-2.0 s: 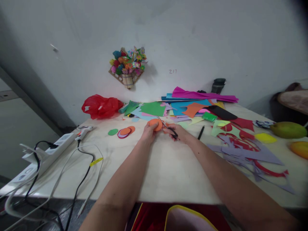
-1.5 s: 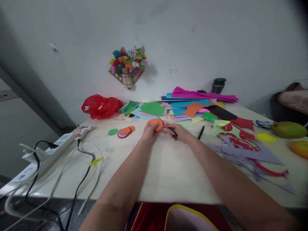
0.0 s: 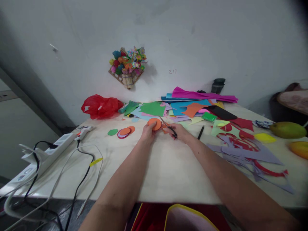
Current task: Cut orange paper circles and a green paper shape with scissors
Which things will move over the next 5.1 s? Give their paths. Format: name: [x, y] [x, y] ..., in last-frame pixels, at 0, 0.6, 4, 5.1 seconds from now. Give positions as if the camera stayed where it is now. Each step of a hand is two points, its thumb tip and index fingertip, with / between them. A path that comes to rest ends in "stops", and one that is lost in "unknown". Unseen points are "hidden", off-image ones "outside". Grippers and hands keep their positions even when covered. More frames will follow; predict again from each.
black-handled scissors: [169, 128] [175, 124] [182, 127] [182, 127]
orange paper circle: [154, 124] [153, 121] [142, 121] [131, 130]
orange paper scrap: [166, 130] [166, 130] [152, 126] [156, 120]
left hand: [158, 121]/[157, 120] [155, 120]/[155, 119] [140, 120]/[140, 124] unknown
right hand: [161, 129]/[166, 131] [169, 125]/[172, 125] [151, 135]/[152, 133] [164, 122]/[159, 122]

